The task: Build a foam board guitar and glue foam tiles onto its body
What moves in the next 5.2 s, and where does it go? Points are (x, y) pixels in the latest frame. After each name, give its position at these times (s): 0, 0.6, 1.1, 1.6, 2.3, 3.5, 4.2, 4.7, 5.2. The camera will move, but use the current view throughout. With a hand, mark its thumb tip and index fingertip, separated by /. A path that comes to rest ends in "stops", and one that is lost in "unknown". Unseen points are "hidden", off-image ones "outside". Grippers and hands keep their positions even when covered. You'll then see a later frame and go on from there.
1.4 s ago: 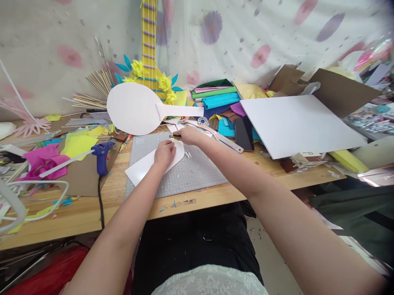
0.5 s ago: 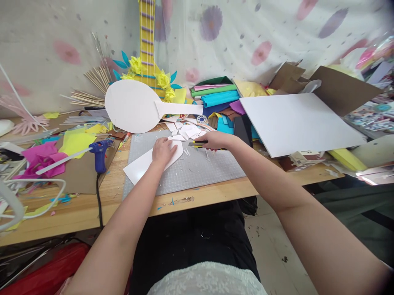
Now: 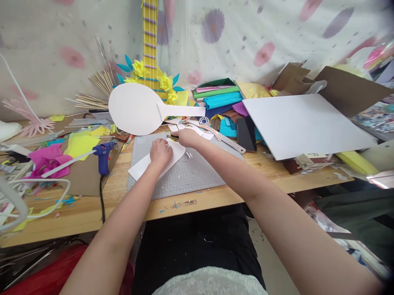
yellow and black utility knife: (175, 137) (185, 143) (200, 149) (167, 143) (193, 154) (196, 131) (175, 139) (150, 142) (155, 143)
white rectangular foam board piece: (151, 161) (151, 162) (151, 162) (157, 163) (157, 161) (167, 148) (169, 157) stops
left hand: (170, 146)/(168, 142) (169, 148)/(167, 145) (169, 148)/(167, 144) (155, 153)/(158, 147) (154, 151)/(157, 148) (163, 132)/(156, 129) (158, 154)/(151, 145) (153, 153)/(154, 151) (151, 154)/(154, 152)
right hand: (178, 139)/(171, 136) (189, 146)/(181, 142) (203, 153)/(194, 147) (171, 143)/(164, 141) (197, 155)/(187, 151) (184, 123)/(189, 116) (176, 146)/(169, 131) (153, 143)/(150, 141) (161, 146)/(156, 146)

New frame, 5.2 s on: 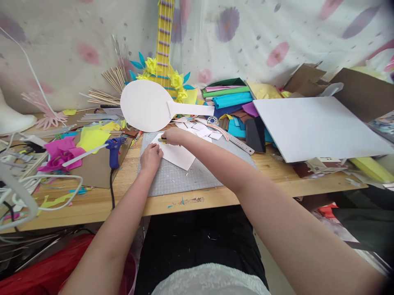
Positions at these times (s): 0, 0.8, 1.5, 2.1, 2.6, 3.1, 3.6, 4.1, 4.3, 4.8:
yellow and black utility knife: (164, 139) (222, 156) (208, 138) (204, 141) (199, 138) (188, 135) (168, 133) (173, 136) (190, 141) (203, 142)
white rectangular foam board piece: (174, 154) (176, 152) (183, 153) (178, 151) (177, 151) (166, 146) stops
left hand: (160, 150)/(162, 148) (158, 150)/(161, 146) (167, 159)/(180, 140) (169, 162)/(175, 142) (179, 164)/(176, 143) (179, 154)/(161, 141) (173, 148)/(164, 140) stops
right hand: (170, 142)/(165, 142) (224, 159)/(214, 154) (207, 142)/(204, 130) (202, 144)/(199, 132) (197, 142)/(194, 131) (187, 138)/(184, 130) (173, 134)/(167, 134) (179, 137)/(172, 135) (192, 144)/(184, 139) (205, 146)/(196, 138)

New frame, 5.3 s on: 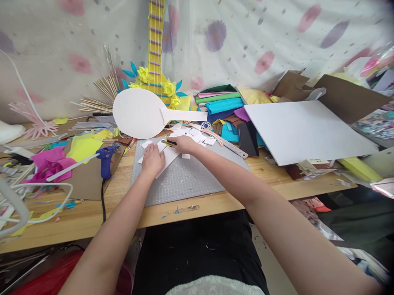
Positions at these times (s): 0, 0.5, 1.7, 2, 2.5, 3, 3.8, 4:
yellow and black utility knife: (172, 143) (162, 144) (164, 147) (154, 149) (178, 156) (203, 160) (151, 153) (149, 151)
white rectangular foam board piece: (165, 157) (168, 157) (162, 160) (162, 163) (167, 162) (170, 159) (162, 166) (163, 165)
left hand: (162, 151)/(157, 144) (161, 155)/(158, 149) (153, 154)/(150, 147) (155, 159)/(151, 152) (156, 158)/(149, 152) (155, 158)/(150, 152) (156, 162)/(145, 155) (157, 163)/(148, 155)
right hand: (172, 145)/(167, 139) (167, 145)/(162, 144) (166, 149)/(159, 144) (157, 149)/(153, 148) (181, 156)/(172, 152) (204, 162)/(193, 158) (158, 152)/(152, 150) (157, 151)/(151, 150)

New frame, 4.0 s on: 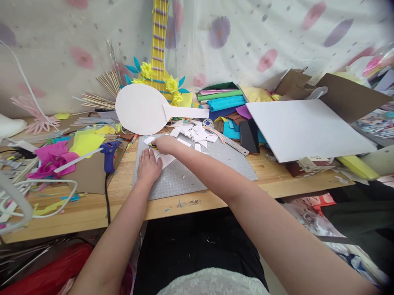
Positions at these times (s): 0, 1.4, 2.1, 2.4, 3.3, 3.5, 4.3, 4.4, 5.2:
yellow and black utility knife: (153, 145) (198, 128) (204, 133) stops
white rectangular foam board piece: (166, 159) (179, 147) (179, 147) (179, 147) (179, 147) (179, 147) (182, 146) (181, 145) (182, 141)
small white foam tile: hidden (165, 158) (158, 149) (165, 145) (154, 143) (153, 142) (154, 137) stops
left hand: (159, 158)/(150, 150) (172, 163)/(158, 148) (160, 151)/(152, 135) (165, 143)/(160, 141) (154, 141)/(152, 139) (151, 139)/(149, 134) (185, 155)/(174, 142) (182, 154)/(173, 140) (181, 151)/(174, 135)
right hand: (159, 147)/(153, 145) (199, 134)/(191, 123) (161, 145)/(158, 137) (171, 142)/(170, 136) (180, 136)/(180, 130) (190, 131)/(187, 122) (187, 144)/(183, 139) (184, 141)/(182, 137) (181, 137)/(181, 138)

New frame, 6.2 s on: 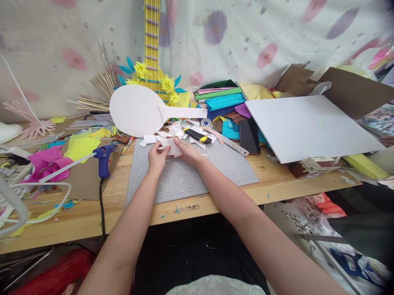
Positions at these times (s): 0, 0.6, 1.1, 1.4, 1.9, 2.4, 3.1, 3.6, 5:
yellow and black utility knife: (198, 136) (198, 136) (198, 136) (198, 136) (198, 136) (198, 136) (198, 136) (198, 136) (201, 128)
left hand: (170, 145)/(166, 142) (164, 146)/(160, 146) (170, 149)/(165, 139) (173, 150)/(171, 140) (176, 154)/(173, 142) unknown
right hand: (173, 138)/(166, 138) (173, 142)/(170, 134) (182, 136)/(183, 126) (182, 140)/(183, 129) (178, 139)/(183, 130) (161, 169)/(154, 153) (187, 143)/(187, 131) (194, 135)/(191, 129) (200, 137)/(200, 127)

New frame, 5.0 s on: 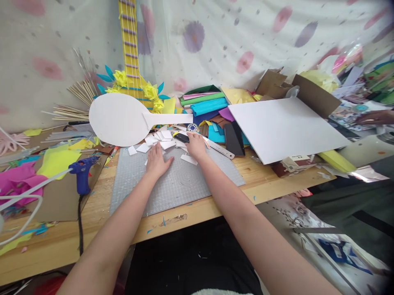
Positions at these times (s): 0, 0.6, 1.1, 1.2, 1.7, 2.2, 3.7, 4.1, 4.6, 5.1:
yellow and black utility knife: (182, 138) (204, 132) (203, 136) (204, 136) (205, 135) (209, 136) (207, 135) (203, 133) (200, 131) (206, 138)
white guitar-shaped foam board: (128, 120) (128, 120) (128, 120) (128, 118) (121, 113) (102, 73) (180, 176) (172, 172) (170, 171) (168, 173)
left hand: (172, 157)/(161, 141) (184, 146)/(184, 139) (147, 130)/(151, 131) (146, 126)/(151, 128) (138, 116)/(142, 120) (121, 113)/(120, 112) (175, 157)/(168, 147) (171, 156)/(164, 147) (162, 151)/(157, 146) (156, 150)/(152, 145)
right hand: (187, 143)/(186, 133) (206, 134)/(205, 134) (204, 141)/(206, 137) (204, 142)/(206, 138) (205, 140)/(207, 136) (209, 135)/(212, 135) (203, 141)/(208, 133) (199, 139)/(204, 133) (197, 136)/(198, 130) (180, 150)/(181, 145)

